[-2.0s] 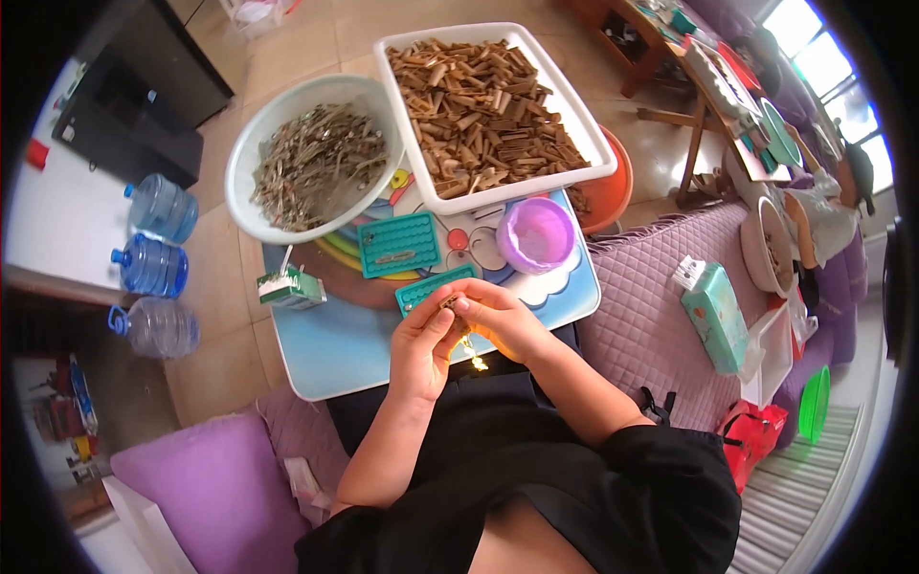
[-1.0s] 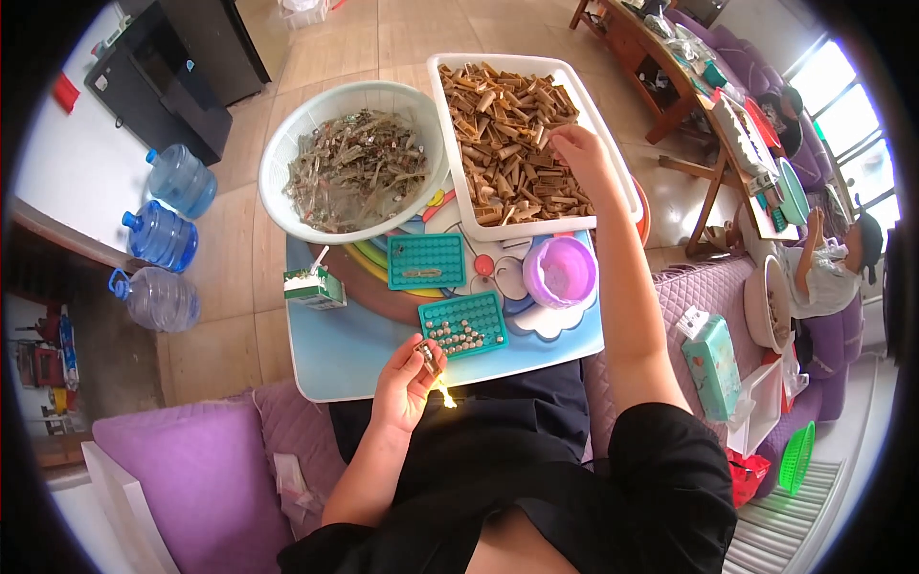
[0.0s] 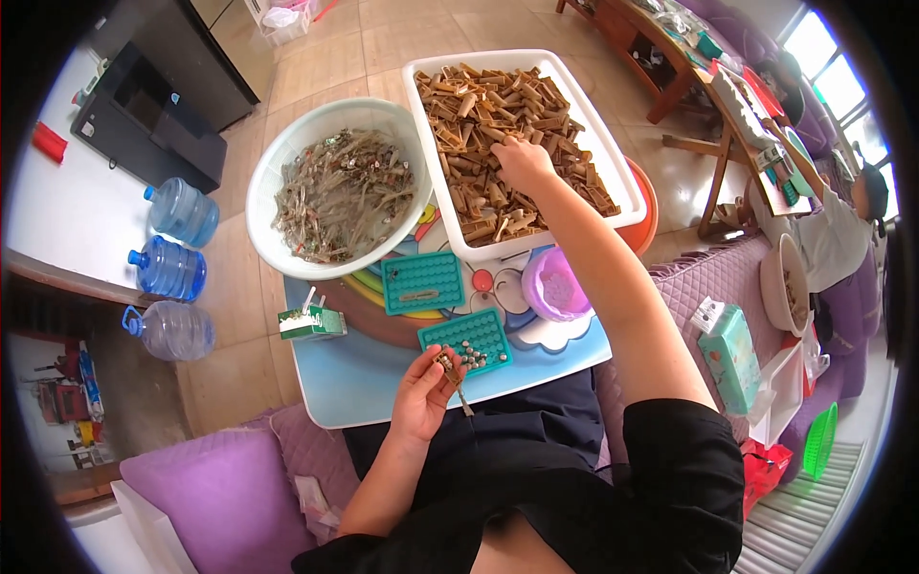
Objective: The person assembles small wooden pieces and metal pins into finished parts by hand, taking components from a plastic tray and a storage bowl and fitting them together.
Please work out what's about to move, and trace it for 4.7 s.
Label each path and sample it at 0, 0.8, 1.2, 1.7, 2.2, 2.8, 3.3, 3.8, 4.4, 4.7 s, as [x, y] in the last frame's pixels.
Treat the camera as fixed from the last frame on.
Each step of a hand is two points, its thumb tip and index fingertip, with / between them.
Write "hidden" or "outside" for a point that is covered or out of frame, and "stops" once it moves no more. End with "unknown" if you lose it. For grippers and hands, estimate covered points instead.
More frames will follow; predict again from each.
brown cork-shaped shell with LED wire: [449, 367] [448, 366] [445, 361] [457, 368] [456, 362] [459, 374] [471, 390] [464, 382] [474, 395] [479, 403]
brown half-shell cover: hidden [505, 157] [453, 323] [464, 352] [460, 361] [462, 374] [474, 389] [466, 382] [474, 392] hidden
left hand: [436, 367]/[437, 347] [434, 367]/[437, 346] [428, 362]/[431, 338] [444, 373]/[444, 349] [447, 372]/[443, 349] [467, 386]/[459, 355] [484, 397]/[473, 371] [476, 386]/[470, 365] [481, 404]/[473, 375] [490, 418]/[485, 395]
right hand: [505, 168]/[503, 156] [515, 164]/[514, 160] [471, 320]/[476, 316] [471, 370]/[462, 348] [464, 381]/[467, 357] [460, 394]/[463, 376] [473, 409]/[458, 363] [470, 387]/[455, 348] [485, 406]/[479, 375] [478, 434]/[461, 390]

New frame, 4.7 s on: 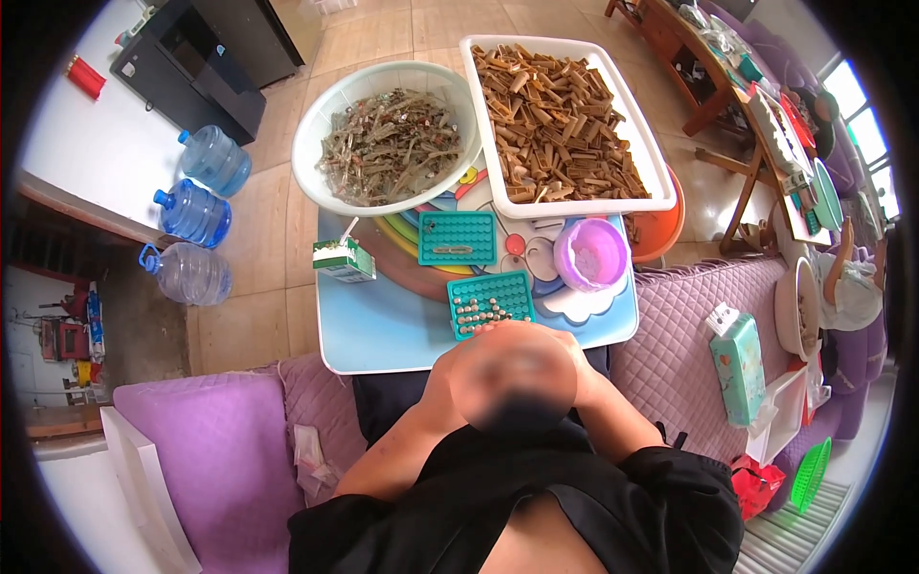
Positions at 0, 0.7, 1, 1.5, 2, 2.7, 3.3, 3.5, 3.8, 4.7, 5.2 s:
brown cork-shaped shell with LED wire: [503, 352] [515, 370] [516, 352] [519, 364] [514, 358] [459, 356] [452, 340] [482, 327] [520, 316] [511, 319] [507, 319]
left hand: [513, 368]/[512, 342] [512, 357]/[512, 333] [519, 368]/[521, 342] [527, 378]/[531, 348] [523, 371]/[527, 338] [473, 356]/[469, 345] [461, 351]/[467, 313] [490, 334]/[496, 301] [514, 328]/[534, 320] [515, 331]/[523, 332] [515, 331]/[520, 322]
right hand: [501, 380]/[490, 332] [502, 367]/[502, 340] [540, 334]/[521, 345] [554, 331]/[536, 336] [557, 303]/[540, 316] [565, 256]/[563, 257] [583, 256]/[582, 247] [584, 267]/[585, 262] [551, 315]/[556, 307] [530, 318]/[532, 313] [528, 318]/[531, 311]

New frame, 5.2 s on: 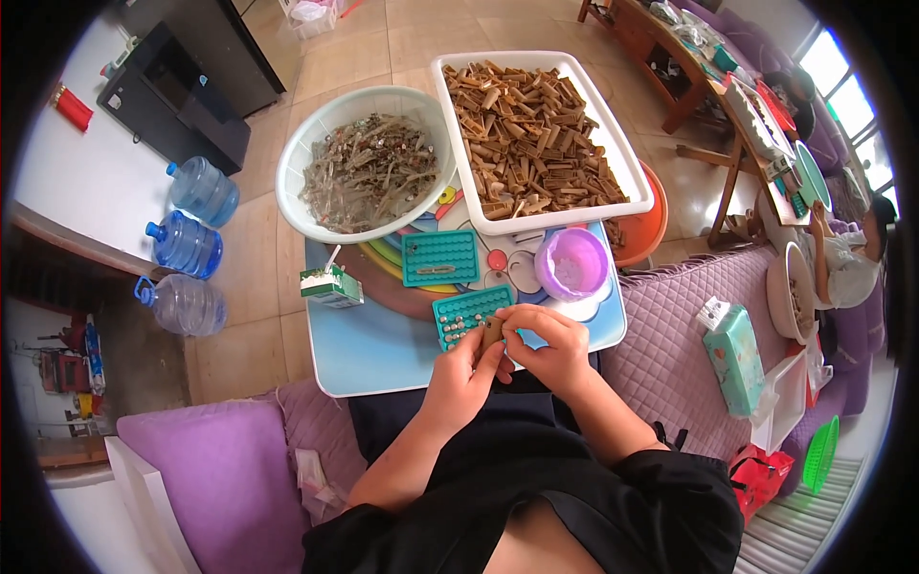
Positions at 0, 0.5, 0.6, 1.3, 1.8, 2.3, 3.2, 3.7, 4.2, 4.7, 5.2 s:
brown cork-shaped shell with LED wire: [491, 334] [668, 240] [651, 249] hidden hidden hidden hidden hidden hidden hidden hidden
brown half-shell base: hidden hidden hidden [528, 172] [487, 278] [382, 353] [452, 345] [447, 331] [462, 336] [476, 359] [459, 338]
LED module with bundled wire: [435, 270] [435, 270] [435, 270] [435, 270] [435, 270] [452, 296] [489, 351] [495, 374] [500, 380] [482, 397] [471, 375]
left hand: [500, 346]/[505, 336] [513, 387]/[533, 362] [510, 390]/[525, 378] [477, 357]/[495, 351] [435, 343]/[434, 321] [381, 346]/[387, 331] [476, 337]/[479, 331] [447, 338]/[453, 310] [464, 347]/[460, 313] [482, 371]/[481, 331] [462, 345]/[455, 317]
right hand: [511, 332]/[513, 324] [679, 250]/[676, 241] [661, 255]/[662, 249] [539, 170]/[535, 161] [497, 275]/[495, 276] [414, 265]/[414, 244] [487, 351]/[486, 330] [493, 338]/[494, 325] [481, 338]/[483, 337] [488, 366]/[477, 337] [471, 363]/[467, 313]

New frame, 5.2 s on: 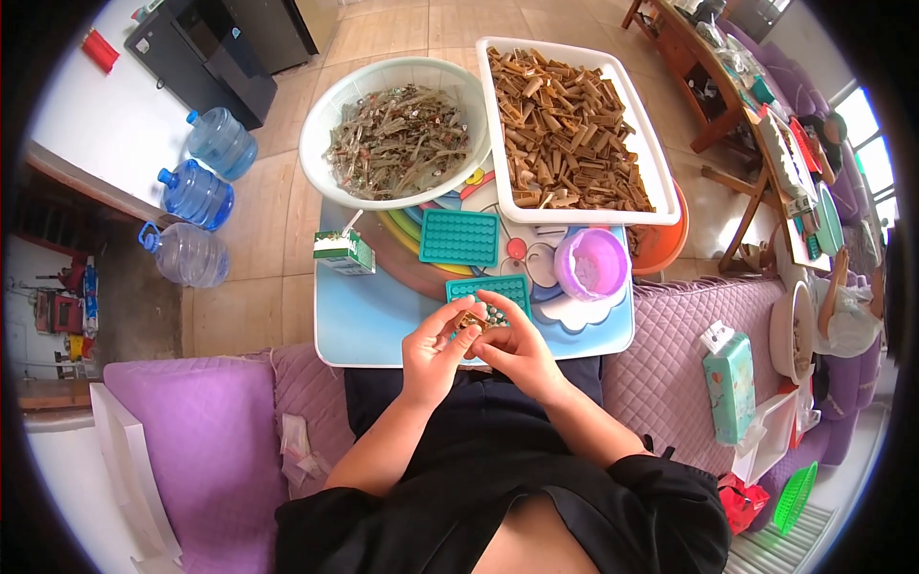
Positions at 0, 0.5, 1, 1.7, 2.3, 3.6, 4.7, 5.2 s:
brown half-shell base: [471, 321] [472, 324] [469, 318] [451, 312] [411, 320] [433, 319] [467, 324] [471, 328]
LED module with bundled wire: [477, 362] hidden hidden [473, 347] [429, 351] [443, 351] [467, 355] [471, 362]
left hand: [473, 330]/[471, 300] [450, 313]/[458, 303] [455, 313]/[455, 299] [442, 316]/[440, 300] [397, 318]/[401, 300] [422, 313]/[425, 296] [460, 315]/[465, 301] [466, 320]/[470, 308]
right hand: [479, 348]/[482, 297] [491, 341]/[495, 316] [487, 337]/[492, 320] [484, 320]/[482, 306] [448, 232]/[446, 227] [463, 302]/[465, 293] [475, 313]/[474, 302] [481, 321]/[478, 309]

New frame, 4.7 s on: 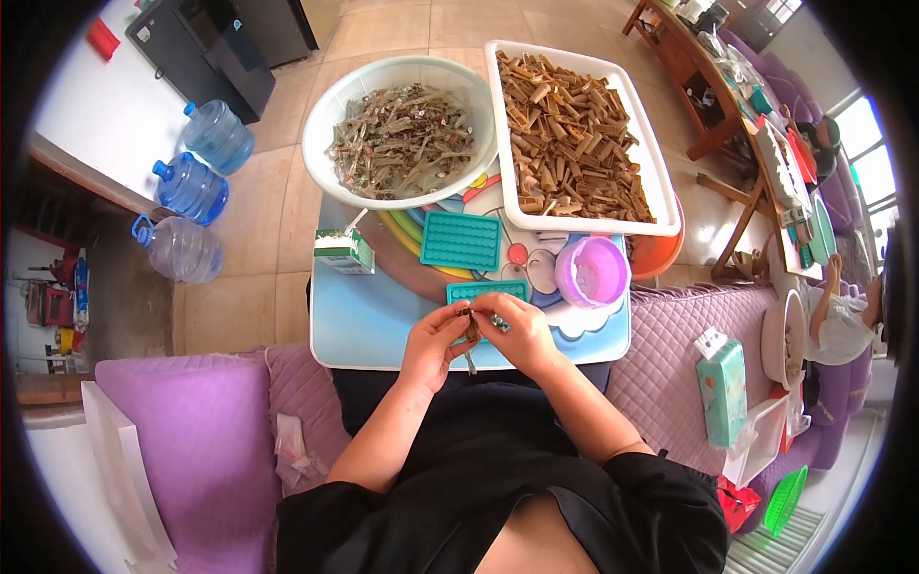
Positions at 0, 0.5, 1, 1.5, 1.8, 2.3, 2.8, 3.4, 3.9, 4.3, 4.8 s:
brown half-shell base: [470, 327] [474, 332] [463, 320] [462, 319] [470, 321] [477, 310] [480, 311] [490, 317] [485, 315] [475, 319] [472, 317]
LED module with bundled wire: [470, 359] [472, 366] [464, 352] [459, 355] [462, 355] [471, 354] [484, 355] [501, 357] [500, 356] [484, 360] [480, 359]
left hand: [463, 318]/[467, 305] [468, 323]/[472, 312] [455, 308]/[460, 298] [454, 307]/[460, 297] [460, 308]/[466, 298] [479, 314]/[479, 292] [484, 317]/[479, 282] [476, 324]/[478, 299] [471, 319]/[471, 298] [462, 317]/[467, 298] [458, 314]/[463, 295]
right hand: [480, 317]/[479, 306] [484, 325]/[482, 313] [513, 299]/[510, 287] [507, 316]/[499, 309] [504, 315]/[499, 307] [492, 308]/[493, 296] [495, 309]/[499, 291] [494, 311]/[488, 295] [489, 306]/[482, 296] [550, 179]/[546, 172] [560, 196]/[564, 193]

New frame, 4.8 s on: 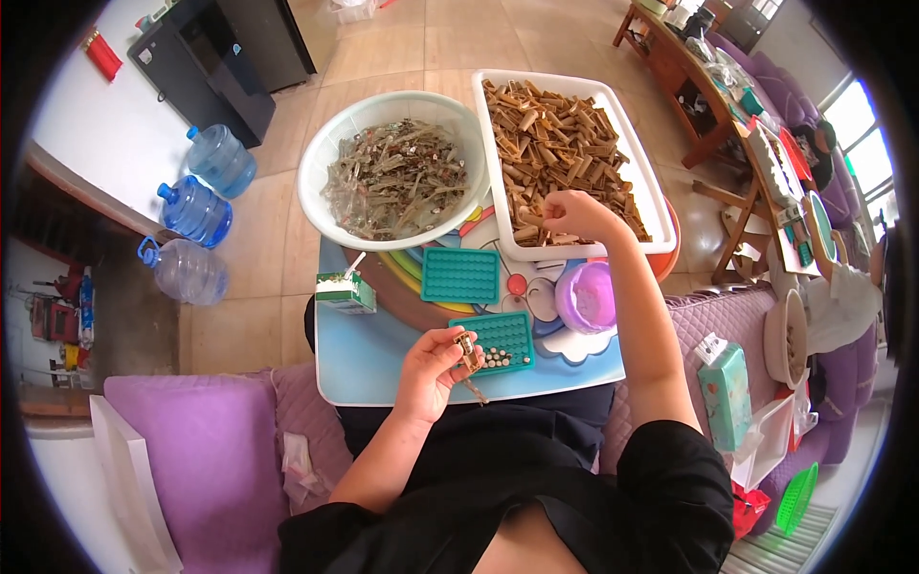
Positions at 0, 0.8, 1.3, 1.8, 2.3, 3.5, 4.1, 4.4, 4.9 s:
brown half-shell base: [467, 350] [490, 351] [487, 345] [486, 336] [485, 345] [497, 353] [489, 356] [484, 356] [475, 354]
LED module with bundled wire: [475, 389] [491, 390] [492, 379] hidden hidden hidden hidden [494, 385] [520, 364]
brown half-shell cover: [533, 218] [494, 331] [500, 334] [491, 334] [488, 345] [499, 353] [492, 355] [485, 354] [476, 351]
left hand: [453, 348]/[458, 330] [477, 343]/[484, 327] [477, 342]/[478, 324] [483, 350]/[480, 326] [498, 355]/[495, 330] [512, 368]/[513, 345] [503, 369]/[505, 346] [499, 368]/[499, 345] [475, 360]/[475, 337]
right hand: [551, 225]/[555, 221] [502, 345]/[492, 327] [503, 354]/[506, 317] [496, 354]/[501, 329] [485, 364]/[486, 333] [687, 548]/[654, 559] outside outside outside

